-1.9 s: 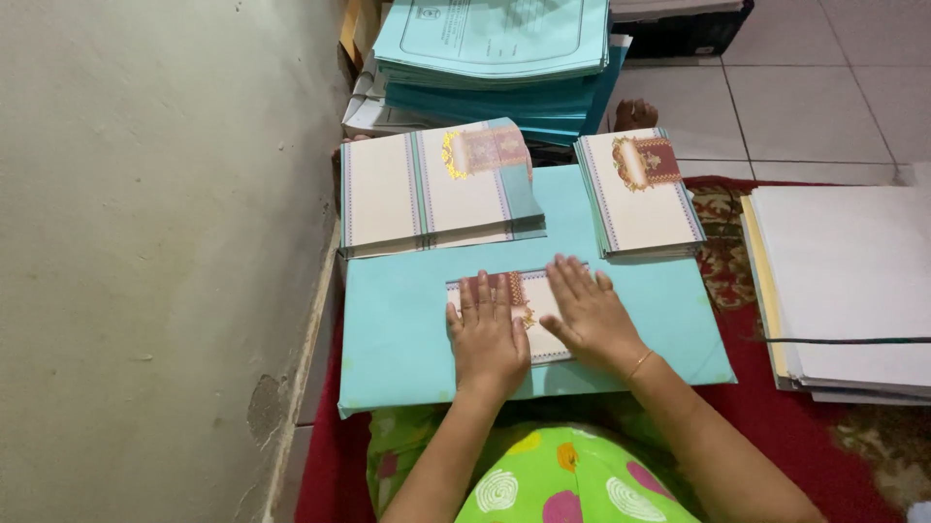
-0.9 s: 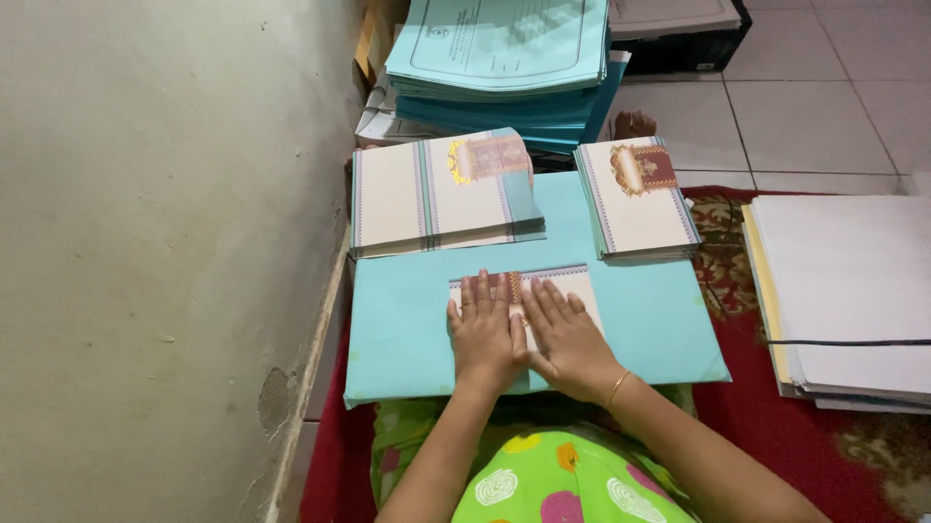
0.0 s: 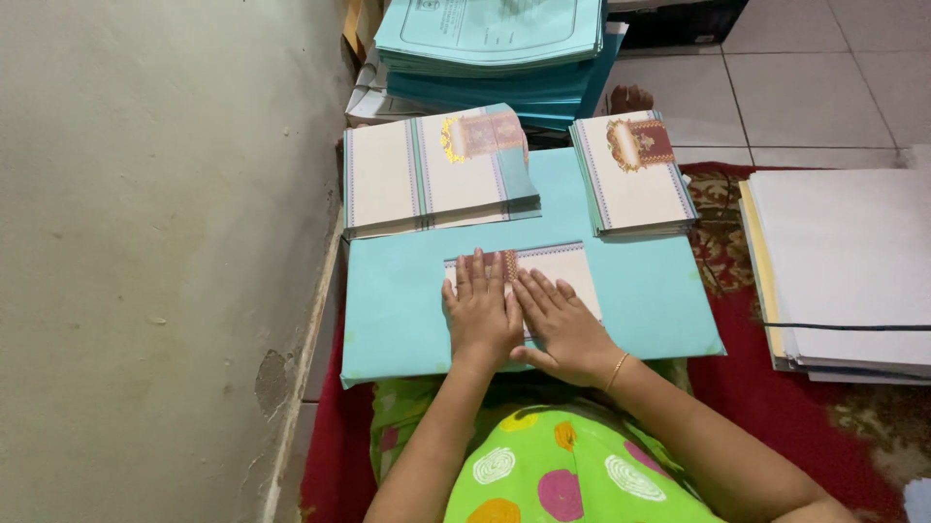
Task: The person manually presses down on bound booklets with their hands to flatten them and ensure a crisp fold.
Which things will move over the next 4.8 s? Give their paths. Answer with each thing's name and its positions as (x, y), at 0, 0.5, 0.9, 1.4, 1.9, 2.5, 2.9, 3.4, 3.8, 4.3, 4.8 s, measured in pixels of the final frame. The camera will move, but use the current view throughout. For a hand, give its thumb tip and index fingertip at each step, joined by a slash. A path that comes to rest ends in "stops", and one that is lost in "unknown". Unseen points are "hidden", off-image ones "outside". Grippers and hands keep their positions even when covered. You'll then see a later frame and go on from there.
left hand: (512, 297)/(500, 256) (511, 296)/(499, 257) (511, 296)/(499, 256) (513, 295)/(499, 256) (513, 296)/(500, 256) (512, 295)/(500, 256) (514, 295)/(501, 255) (549, 316)/(542, 274) (560, 333)/(546, 284) (555, 328)/(544, 280) (538, 304)/(529, 265)
right hand: (503, 357)/(511, 288) (512, 336)/(511, 279) (509, 318)/(508, 269) (522, 289)/(533, 245) (527, 283)/(557, 240) (507, 339)/(510, 279) (517, 310)/(514, 268) (546, 272)/(557, 237) stops

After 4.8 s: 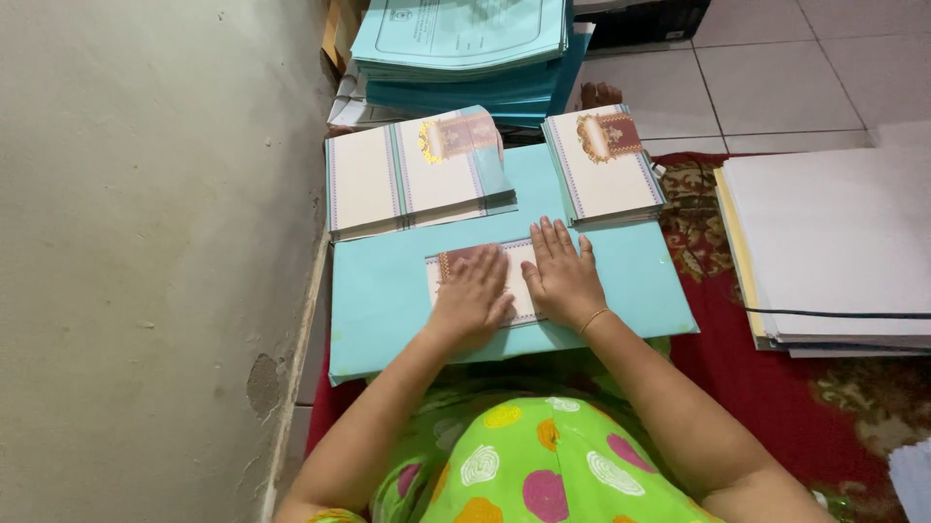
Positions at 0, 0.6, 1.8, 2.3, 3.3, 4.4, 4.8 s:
left hand: (514, 294)/(506, 258) (478, 261)/(449, 230) (536, 315)/(522, 269) (533, 304)/(518, 266) (519, 293)/(505, 257) (525, 292)/(507, 257) (520, 289)/(501, 253)

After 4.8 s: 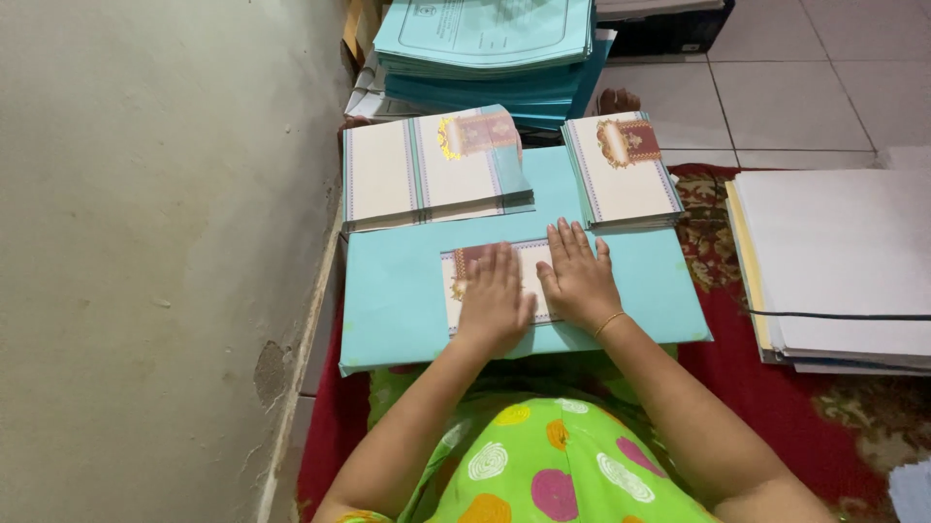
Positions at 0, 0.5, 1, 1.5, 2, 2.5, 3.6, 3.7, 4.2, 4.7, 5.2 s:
folded cream invitation card with maroon and gold emblem: (514, 283) (514, 285) (514, 283) (513, 286) (519, 295) (617, 170) (620, 160) stops
left hand: (534, 290)/(516, 253) (544, 307)/(533, 266) (504, 271)/(483, 237) (518, 284)/(505, 247) (511, 303)/(488, 239) (594, 249)/(538, 184) (557, 200)/(545, 173) (497, 198)/(492, 172) (450, 218)/(430, 180) (368, 224)/(328, 198) (367, 226)/(336, 202)
right hand: (538, 263)/(548, 230) (537, 263)/(547, 230) (506, 285)/(508, 251) (521, 279)/(514, 247) (522, 282)/(524, 242) (653, 180)/(659, 156) (612, 167)/(617, 148) (555, 186)/(553, 166) (490, 200)/(495, 160) (493, 212)/(513, 153) (493, 212)/(505, 175)

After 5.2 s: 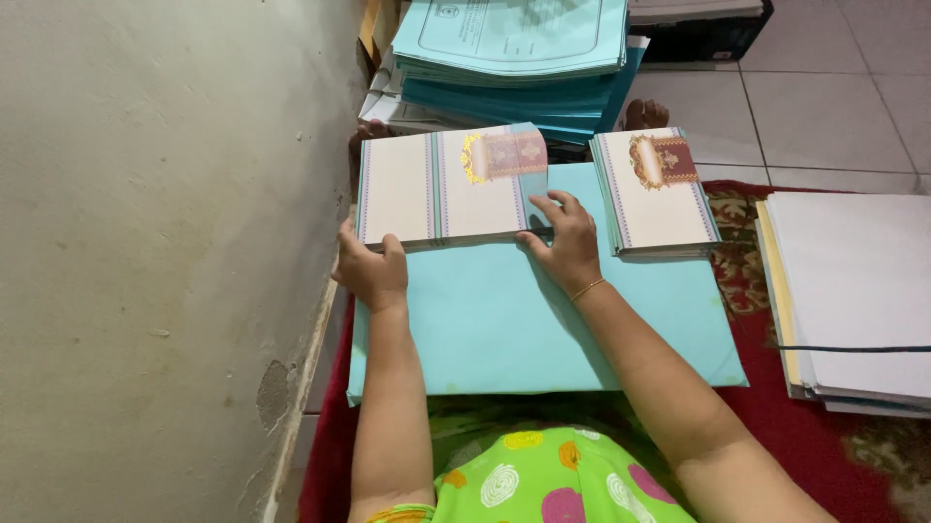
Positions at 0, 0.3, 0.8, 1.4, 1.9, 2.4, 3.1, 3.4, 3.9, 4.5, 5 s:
unfolded cream invitation card with teal stripes and flap: (451, 185) (450, 183) (462, 203) (504, 331) stops
left hand: (383, 247)/(351, 221) (426, 250)/(429, 213) (430, 260)/(437, 247) (541, 321)/(488, 271) (541, 323)/(495, 274) (539, 324)/(497, 276) (540, 322)/(497, 273) (541, 322)/(497, 273) (566, 406)/(566, 346) (546, 439)/(562, 373) (554, 396)/(545, 325)
right hand: (517, 236)/(531, 197) (517, 234)/(515, 206) (540, 243)/(535, 237) (597, 403)/(595, 370) (529, 290)/(557, 245) (535, 295)/(563, 250) (530, 284)/(560, 239) (548, 396)/(575, 330) (537, 285)/(564, 246) stops

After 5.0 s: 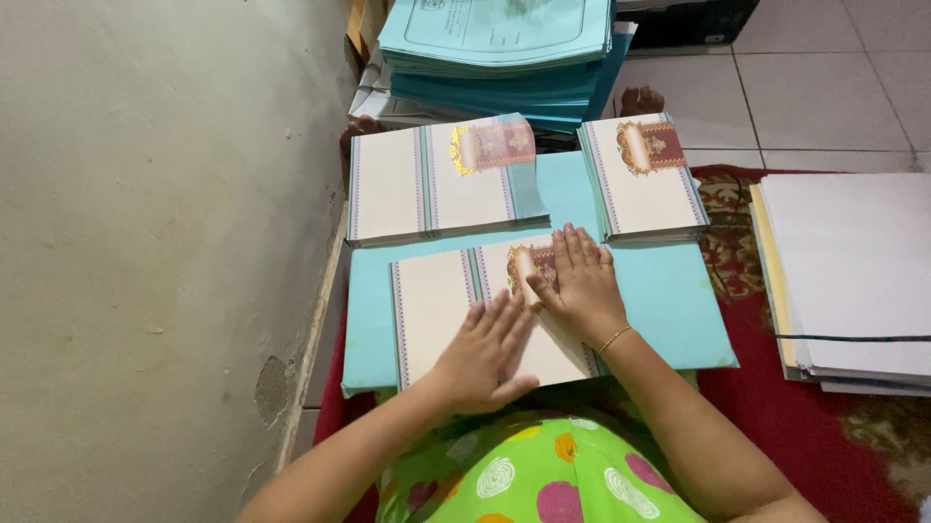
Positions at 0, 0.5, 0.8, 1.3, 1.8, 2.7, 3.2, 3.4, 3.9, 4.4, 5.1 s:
left hand: (542, 383)/(533, 314) (509, 301)/(469, 257) (544, 387)/(541, 317) (554, 411)/(541, 331) (547, 403)/(532, 313) (510, 301)/(477, 256) (512, 281)/(472, 253) stops
right hand: (527, 277)/(554, 236) (528, 279)/(553, 237) (527, 279)/(553, 236) (531, 279)/(554, 233) (529, 277)/(554, 236) (530, 277)/(554, 236) (549, 378)/(568, 316) (536, 347)/(562, 290) (546, 379)/(568, 314) (533, 344)/(563, 290) (544, 373)/(568, 309)

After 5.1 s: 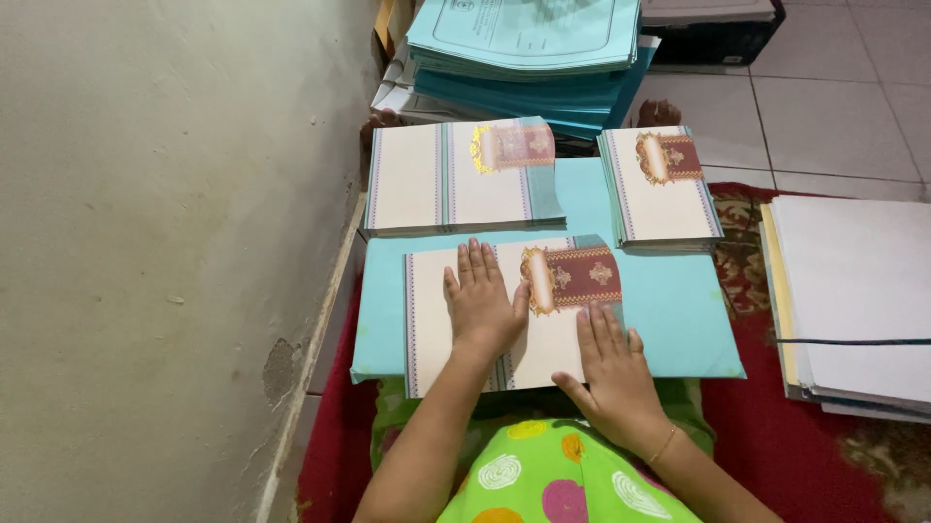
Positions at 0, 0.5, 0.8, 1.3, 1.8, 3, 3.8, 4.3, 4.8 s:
left hand: (528, 280)/(485, 245) (527, 281)/(488, 249) (528, 283)/(489, 251) (529, 282)/(486, 245) (570, 407)/(557, 346) (556, 385)/(550, 329) (511, 289)/(498, 248) (538, 317)/(525, 271) (554, 360)/(545, 300)
right hand: (554, 374)/(580, 312) (542, 325)/(572, 277) (541, 314)/(570, 269) (558, 371)/(579, 311) (542, 280)/(568, 243) stops

